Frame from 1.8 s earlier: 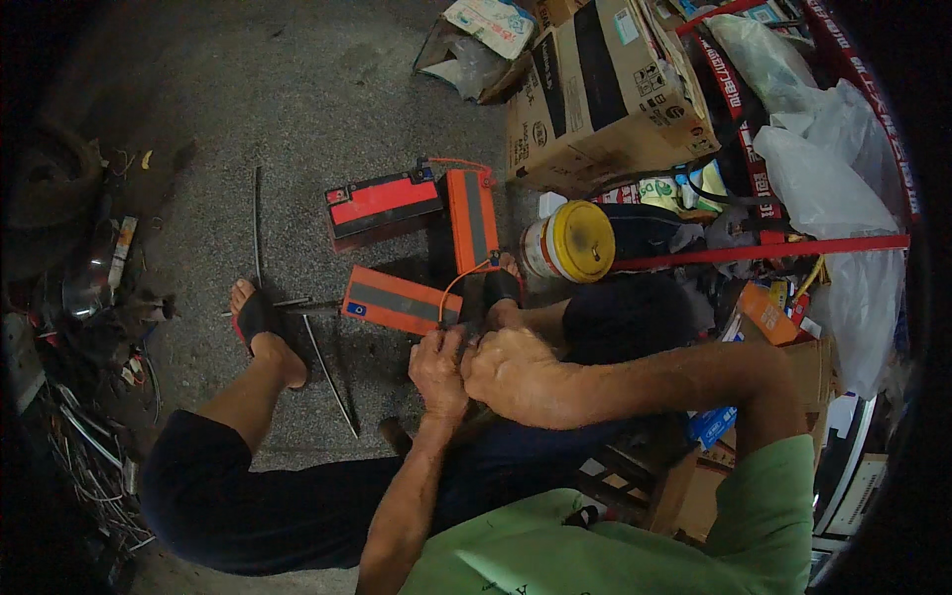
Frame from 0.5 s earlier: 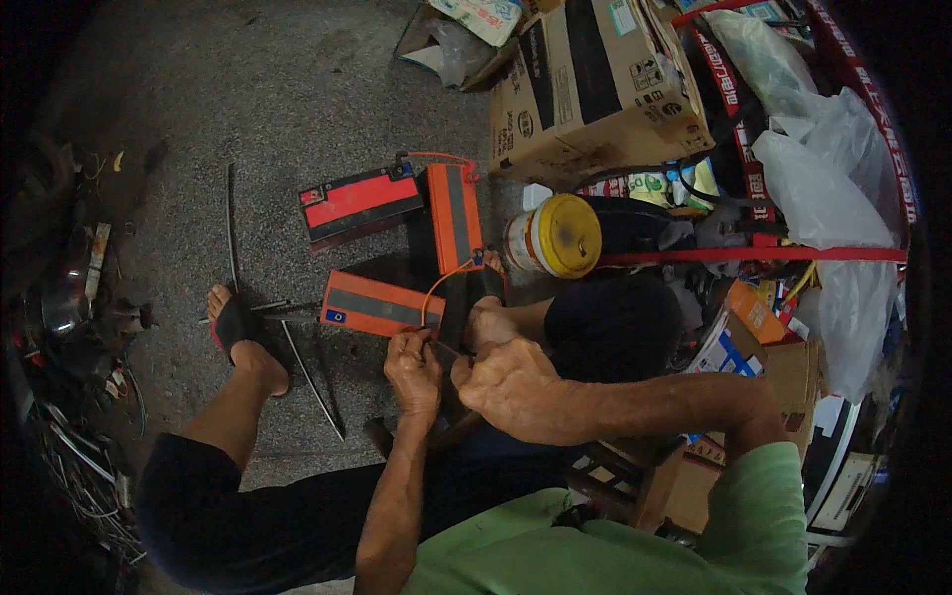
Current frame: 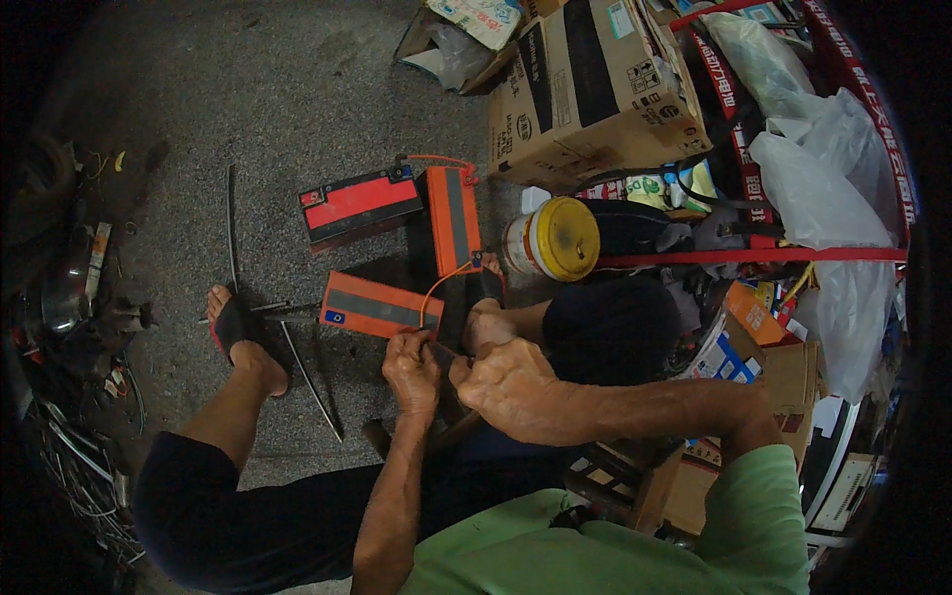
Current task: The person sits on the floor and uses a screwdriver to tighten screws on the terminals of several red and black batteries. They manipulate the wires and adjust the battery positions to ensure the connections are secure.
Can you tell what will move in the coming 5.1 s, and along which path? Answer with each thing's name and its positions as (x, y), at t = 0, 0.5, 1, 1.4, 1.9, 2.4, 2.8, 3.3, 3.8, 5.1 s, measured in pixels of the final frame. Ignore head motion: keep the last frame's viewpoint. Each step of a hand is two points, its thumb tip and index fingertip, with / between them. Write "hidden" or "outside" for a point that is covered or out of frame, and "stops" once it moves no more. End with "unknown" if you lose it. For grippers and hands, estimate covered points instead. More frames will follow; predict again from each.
red-handled screwdriver: (452, 354) (454, 355) (456, 355) (456, 353) (529, 274) (546, 256) (537, 260) (540, 264) (535, 265) (515, 260)
right hand: (487, 392)/(468, 365) (487, 393)/(465, 365) (488, 394)/(466, 364) (479, 389)/(468, 373) (542, 310)/(553, 292) (554, 262)/(556, 250) (551, 273)/(555, 258) (556, 279)/(553, 264) (553, 288)/(555, 281) (536, 294)/(535, 285)

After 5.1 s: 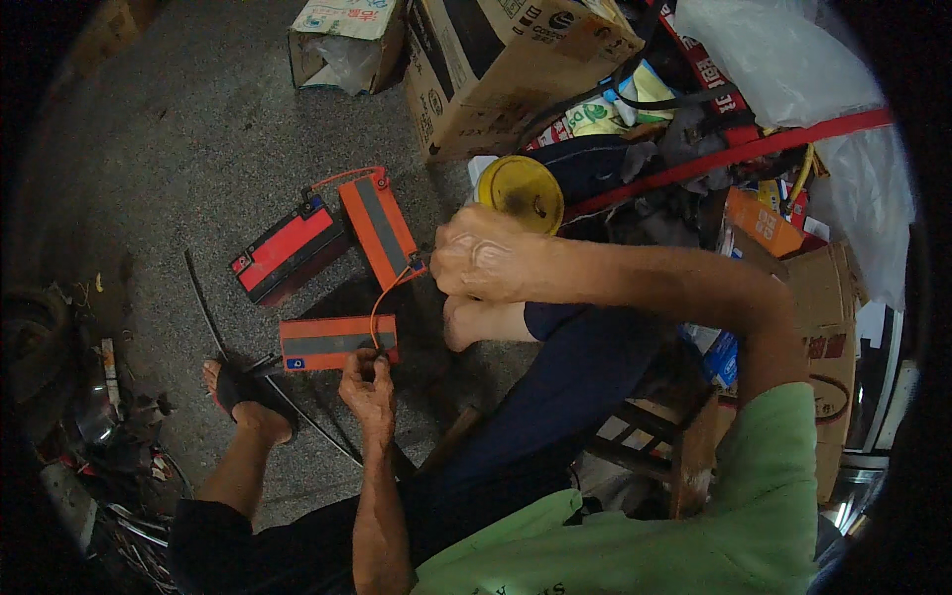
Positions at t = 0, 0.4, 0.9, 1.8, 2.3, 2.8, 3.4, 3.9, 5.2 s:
red-handled screwdriver: (433, 259) (432, 254) (426, 221) (415, 167) (418, 166) (390, 164) hidden hidden (329, 178)
right hand: (469, 288)/(465, 278) (463, 272)/(442, 250) (444, 259)/(441, 254) (446, 180)/(447, 175) (444, 182)/(445, 178) (417, 163)/(419, 158) (408, 156)/(407, 153) (398, 154)/(397, 152) (345, 172)/(351, 157)

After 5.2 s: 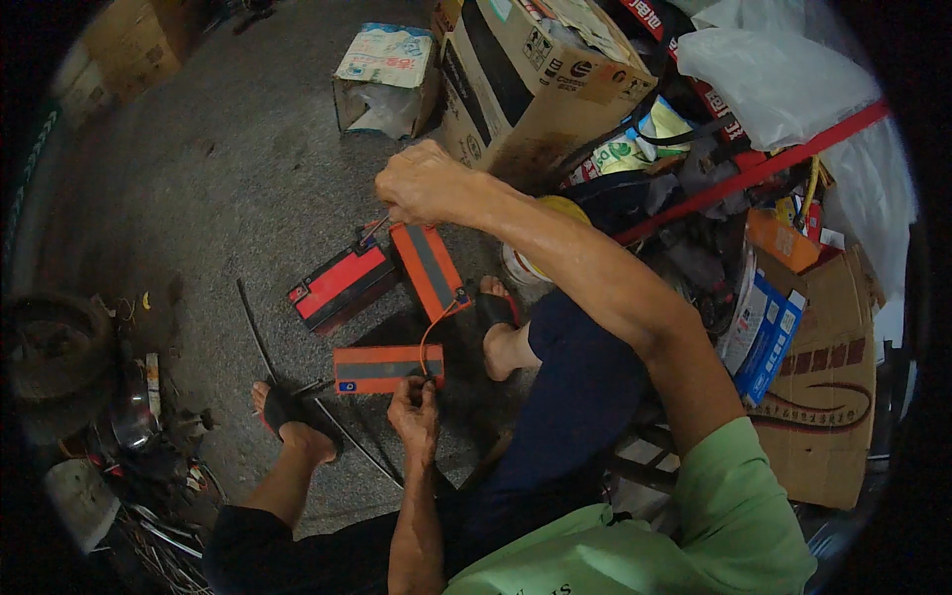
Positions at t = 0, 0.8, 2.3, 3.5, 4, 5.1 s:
red-handled screwdriver: (384, 219) (394, 215) hidden (463, 422) (466, 413) (403, 458)
metal T-handle socket wrench: (355, 443) (355, 443) (355, 443) (355, 447) (358, 439) (417, 405)
left hand: (428, 382)/(427, 384) (429, 381)/(427, 382) (431, 383)/(429, 384) (330, 425)/(334, 422) (355, 423)/(350, 430) (428, 395)/(415, 395)
right hand: (398, 214)/(403, 200) (406, 219)/(407, 201) (349, 220)/(338, 213) (476, 419)/(477, 400) (478, 403)/(472, 397) (501, 353)/(475, 364)

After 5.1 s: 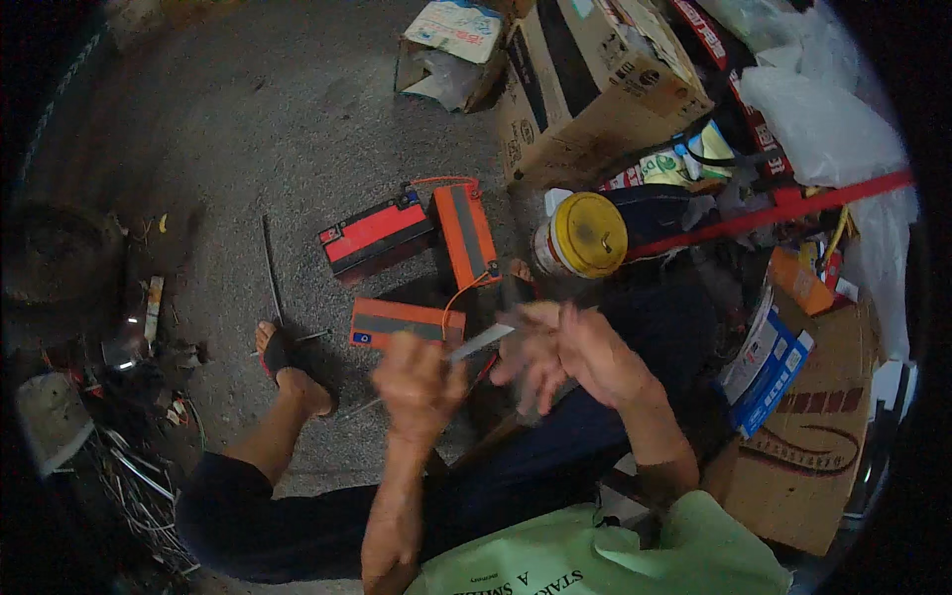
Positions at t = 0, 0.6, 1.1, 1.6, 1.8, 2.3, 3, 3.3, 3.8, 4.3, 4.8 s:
metal T-handle socket wrench: (446, 358) (519, 369) (512, 370) (515, 367) (516, 367) (512, 374) (497, 375) (489, 367) (447, 377) (459, 387) (481, 373)
left hand: (447, 358)/(434, 355) (522, 379)/(509, 344) (518, 379)/(499, 339) (483, 371)/(452, 347) (458, 358)/(445, 355) (450, 359)/(443, 358) (451, 362)/(443, 348) (489, 373)/(469, 347) (543, 386)/(530, 360) (523, 380)/(516, 365) (535, 377)/(529, 366)
right hand: (540, 319)/(508, 329) (618, 377)/(603, 367) (603, 384)/(591, 372) (591, 390)/(582, 377) (593, 391)/(582, 375) (588, 397)/(577, 385) (566, 419)/(559, 393) (548, 391)/(549, 366) (550, 446)/(524, 382) (549, 373)/(502, 341) (561, 522)/(540, 488)

